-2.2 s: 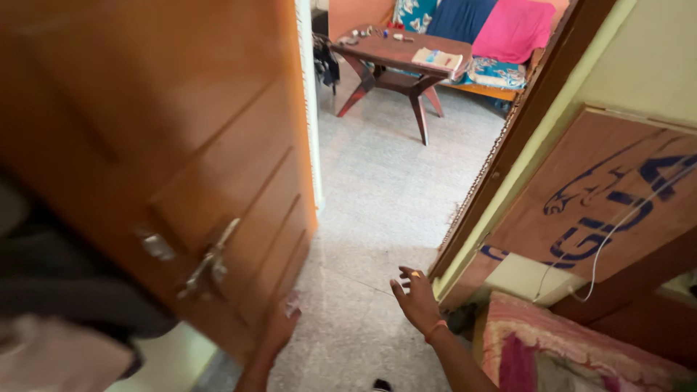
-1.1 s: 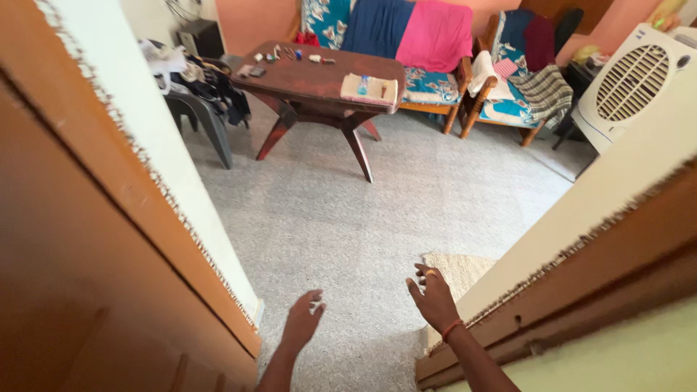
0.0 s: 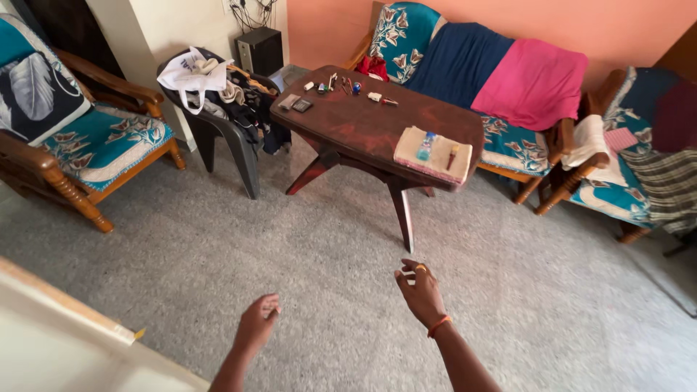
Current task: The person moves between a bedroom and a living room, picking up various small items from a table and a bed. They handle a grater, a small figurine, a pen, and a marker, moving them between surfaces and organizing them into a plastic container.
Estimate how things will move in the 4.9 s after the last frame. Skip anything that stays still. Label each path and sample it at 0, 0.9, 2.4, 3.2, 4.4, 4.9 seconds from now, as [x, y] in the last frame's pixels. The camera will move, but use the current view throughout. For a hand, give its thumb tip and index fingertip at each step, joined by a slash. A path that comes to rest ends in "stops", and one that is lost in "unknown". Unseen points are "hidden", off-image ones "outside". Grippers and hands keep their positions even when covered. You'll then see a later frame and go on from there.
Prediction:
left hand: [280, 307]/[276, 296] [322, 198]/[322, 194] [332, 112]/[332, 105] [341, 101]/[336, 93] stops
right hand: [398, 273]/[404, 261] [398, 177]/[404, 177] [355, 113]/[361, 111] [353, 105]/[358, 97] stops

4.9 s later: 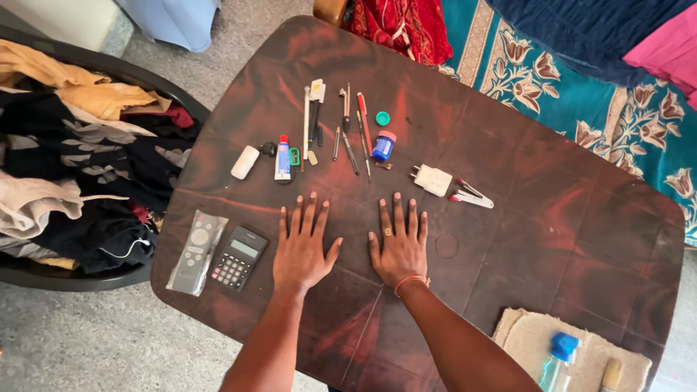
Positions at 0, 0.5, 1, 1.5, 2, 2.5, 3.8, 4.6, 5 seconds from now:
red pen and thin paintbrush: [364, 124] [364, 124] [364, 124] [364, 124] [364, 124] [364, 124] [364, 124] [365, 102] [372, 102]
left hand: [339, 240]/[324, 201] [338, 239]/[325, 200] [340, 239]/[325, 200] [340, 239]/[325, 199] [341, 240]/[325, 201] [340, 223]/[326, 197] [357, 141]/[350, 144] [375, 112]/[360, 115] [376, 112]/[362, 115]
right hand: [371, 235]/[384, 201] [372, 234]/[385, 201] [371, 234]/[385, 200] [369, 231]/[384, 196] [369, 226]/[385, 189] stops

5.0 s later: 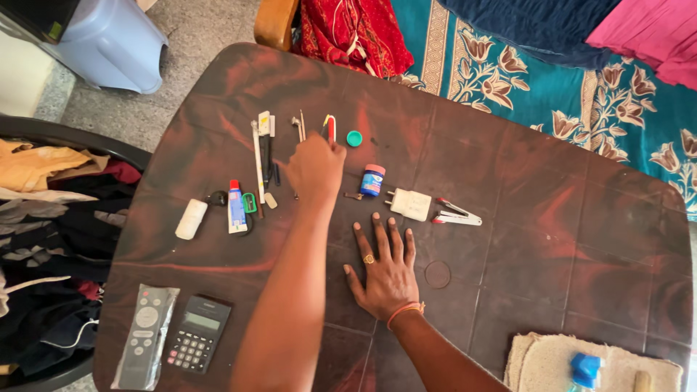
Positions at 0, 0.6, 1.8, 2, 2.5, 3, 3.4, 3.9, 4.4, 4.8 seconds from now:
red pen and thin paintbrush: [330, 131] [277, 247] [268, 228] stops
black pen: [265, 159] [265, 159] [265, 159] [265, 159] [271, 146] [278, 139] [292, 145] [347, 231] [370, 241] [365, 238]
left hand: [335, 142]/[321, 147] [283, 256]/[274, 264] [271, 247]/[259, 250] [270, 244]/[261, 250] [270, 243]/[261, 249] [272, 240]/[262, 247] stops
right hand: [348, 268]/[359, 224] [345, 266]/[357, 224] [326, 217]/[333, 204] [275, 184]/[283, 177] [259, 163]/[275, 152] [277, 151]/[296, 150] [303, 154]/[312, 154] [361, 231]/[361, 222] [370, 222]/[366, 229] [363, 232]/[359, 237]

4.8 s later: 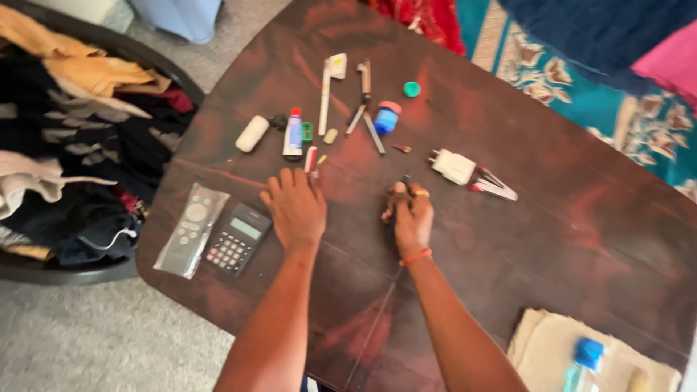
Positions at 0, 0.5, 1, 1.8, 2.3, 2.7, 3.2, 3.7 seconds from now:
red pen and thin paintbrush: [311, 163] [303, 179] [313, 233] [353, 363] outside outside outside outside
black pen: [401, 194] [383, 214] [419, 329] outside outside outside outside outside
left hand: [315, 173]/[303, 180] [304, 183]/[309, 206] [318, 245]/[330, 244] [364, 360]/[372, 364] outside outside outside outside
right hand: [400, 188]/[394, 194] [383, 202]/[383, 217] [424, 290]/[411, 311] outside outside outside outside unknown

